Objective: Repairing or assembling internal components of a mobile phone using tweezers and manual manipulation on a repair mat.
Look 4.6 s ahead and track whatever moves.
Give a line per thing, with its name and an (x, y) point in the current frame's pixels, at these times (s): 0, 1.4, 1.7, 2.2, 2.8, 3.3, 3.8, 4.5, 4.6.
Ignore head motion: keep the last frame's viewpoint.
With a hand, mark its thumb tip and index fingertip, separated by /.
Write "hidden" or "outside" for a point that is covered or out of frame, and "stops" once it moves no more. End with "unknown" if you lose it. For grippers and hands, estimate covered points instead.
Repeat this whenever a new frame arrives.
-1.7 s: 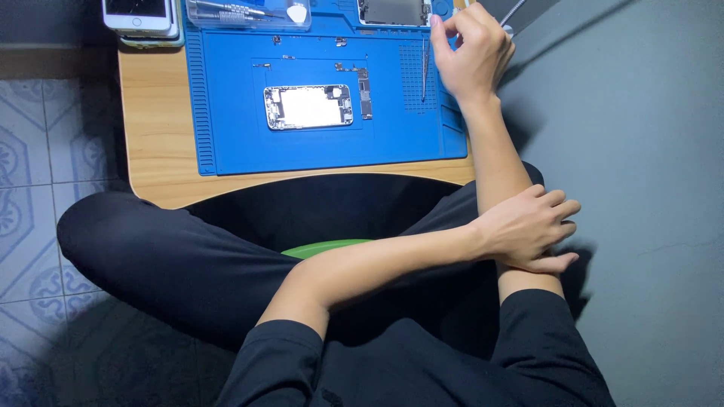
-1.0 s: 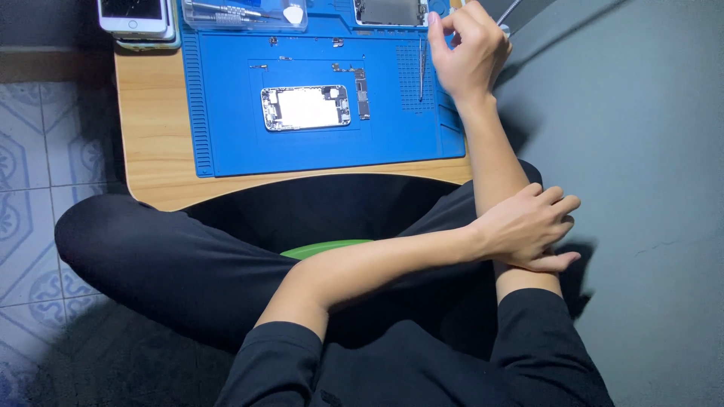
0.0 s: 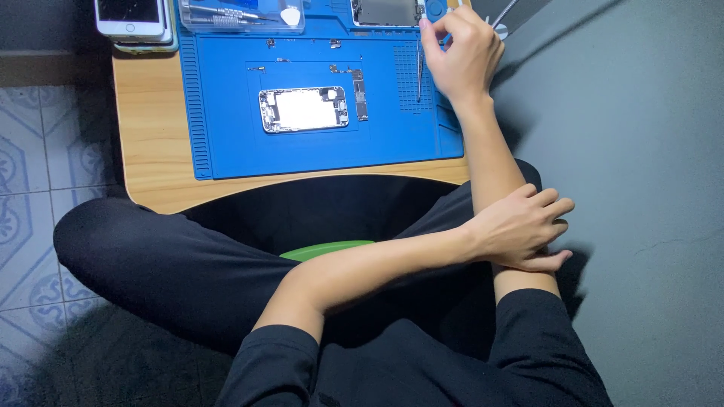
right hand: (425, 16)/(435, 39) (418, 26)/(428, 42) (415, 28)/(426, 44) (413, 30)/(424, 46) stops

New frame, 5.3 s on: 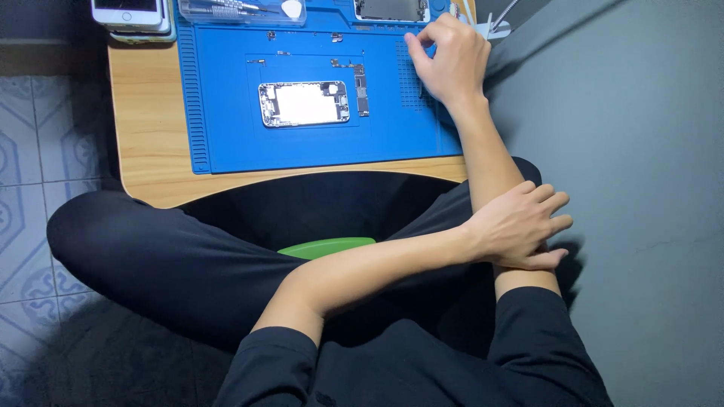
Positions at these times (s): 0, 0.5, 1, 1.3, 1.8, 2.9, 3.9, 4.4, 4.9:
left hand: (570, 258)/(545, 228) (571, 257)/(537, 232) (569, 256)/(545, 227) (570, 256)/(544, 230) (570, 255)/(544, 229) (337, 107)/(327, 76) (328, 128)/(327, 93) (326, 129)/(319, 104) (324, 128)/(320, 100)
right hand: (408, 32)/(419, 44) (408, 31)/(420, 44) (406, 33)/(418, 45) (406, 32)/(419, 44) (409, 32)/(421, 44) (421, 50)/(419, 49) (420, 50)/(426, 34) (400, 39)/(407, 32) (398, 41)/(404, 35)

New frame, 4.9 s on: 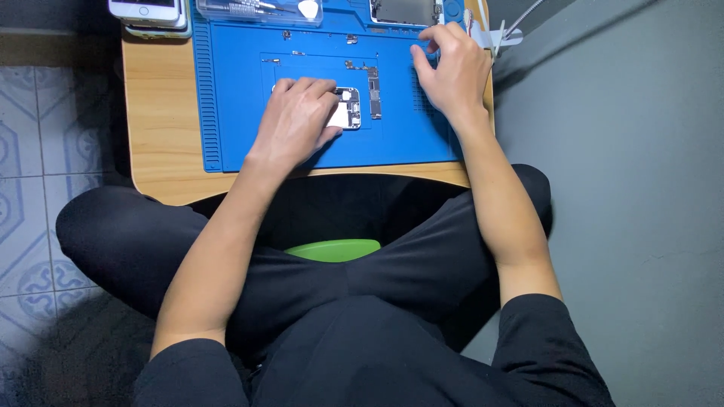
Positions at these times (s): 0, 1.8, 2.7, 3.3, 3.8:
blue precision screwdriver: hidden outside (390, 79) (385, 74) (389, 70)
left hand: (337, 128)/(333, 100) (338, 128)/(329, 106) (358, 96)/(358, 95) (357, 97)/(355, 102) (358, 98)/(355, 101)
right hand: (414, 44)/(420, 38) outside (396, 73)/(393, 67) (388, 68)/(394, 46) (381, 73)/(403, 53)

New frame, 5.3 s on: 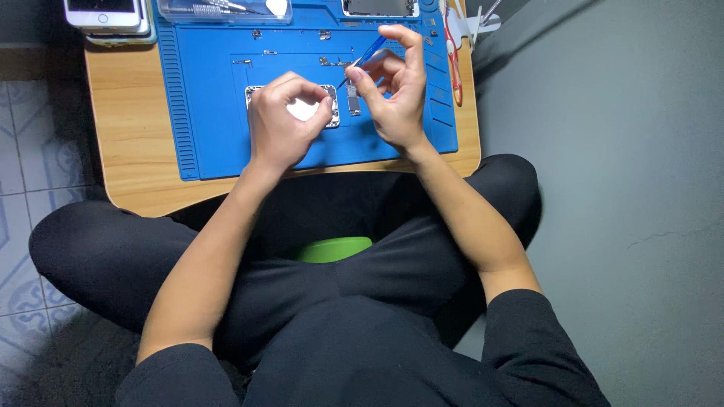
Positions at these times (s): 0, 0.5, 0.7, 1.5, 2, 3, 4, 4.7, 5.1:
blue precision screwdriver: (363, 58) (328, 61) (324, 63) (319, 69) stops
left hand: (327, 96)/(325, 100) (322, 138)/(305, 90) (321, 132)/(310, 94) stops
right hand: (348, 71)/(378, 35) (321, 71)/(334, 41) (317, 75)/(328, 47) (312, 79)/(321, 53) (309, 74)/(312, 70) (318, 69)/(308, 57) (314, 66)/(309, 54) (321, 63)/(310, 47) (317, 65)/(309, 48)

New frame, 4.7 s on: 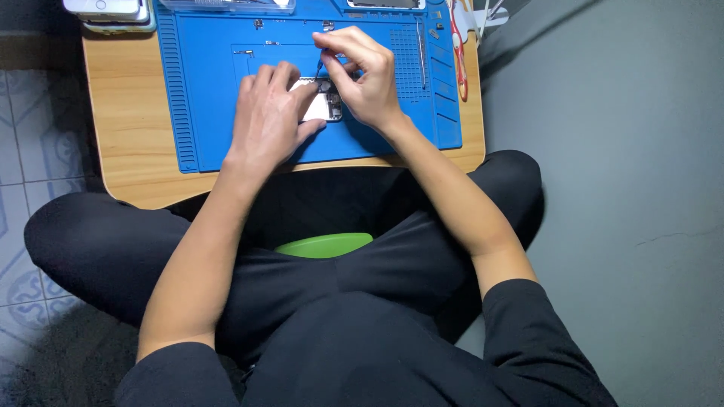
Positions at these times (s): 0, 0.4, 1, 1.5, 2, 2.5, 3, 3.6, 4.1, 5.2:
blue precision screwdriver: (320, 62) (319, 65) (318, 65) (318, 68) (318, 64) (319, 67) (320, 64) (320, 61) (321, 62) (349, 51)
left hand: (323, 123)/(313, 89) (322, 123)/(313, 90) (323, 122)/(311, 90) (323, 122)/(309, 92) (323, 122)/(311, 90) (322, 123)/(310, 91) (322, 123)/(311, 91) (322, 123)/(310, 88) (323, 123)/(309, 87) (329, 88)/(325, 81)
right hand: (323, 55)/(312, 38) (319, 57)/(311, 39) (323, 56)/(312, 36) (316, 61)/(309, 42) (321, 59)/(311, 38) (323, 62)/(310, 42) (321, 59)/(313, 39) (321, 60)/(314, 34) (320, 64)/(314, 33) (347, 53)/(354, 16)

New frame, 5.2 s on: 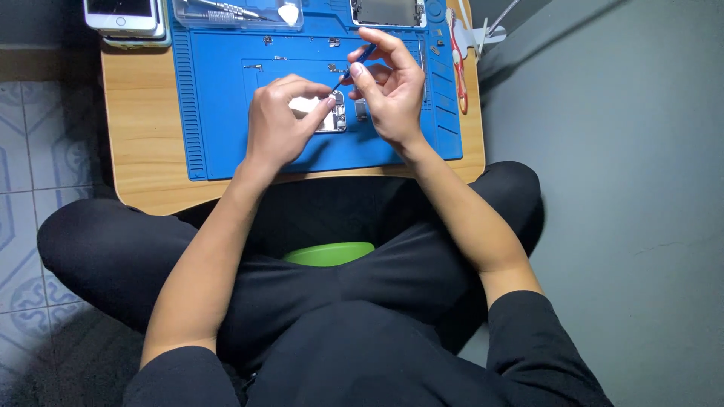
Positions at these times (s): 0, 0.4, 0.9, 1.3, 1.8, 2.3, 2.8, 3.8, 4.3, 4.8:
blue precision screwdriver: (355, 64) (356, 63) outside outside outside outside outside hidden hidden hidden
left hand: (335, 98)/(331, 92) (329, 94)/(328, 97) (318, 87)/(315, 91) (311, 82)/(312, 83) (320, 88)/(319, 92) (335, 97)/(327, 100) (333, 97)/(330, 98) (336, 102)/(329, 105) stops
right hand: (353, 66)/(361, 32) (355, 62)/(363, 31) (277, 0)/outside outside outside (414, 66)/(422, 54) (423, 58)/(406, 65) (407, 54)/(410, 57) (403, 65)/(409, 62) (403, 64)/(415, 67)

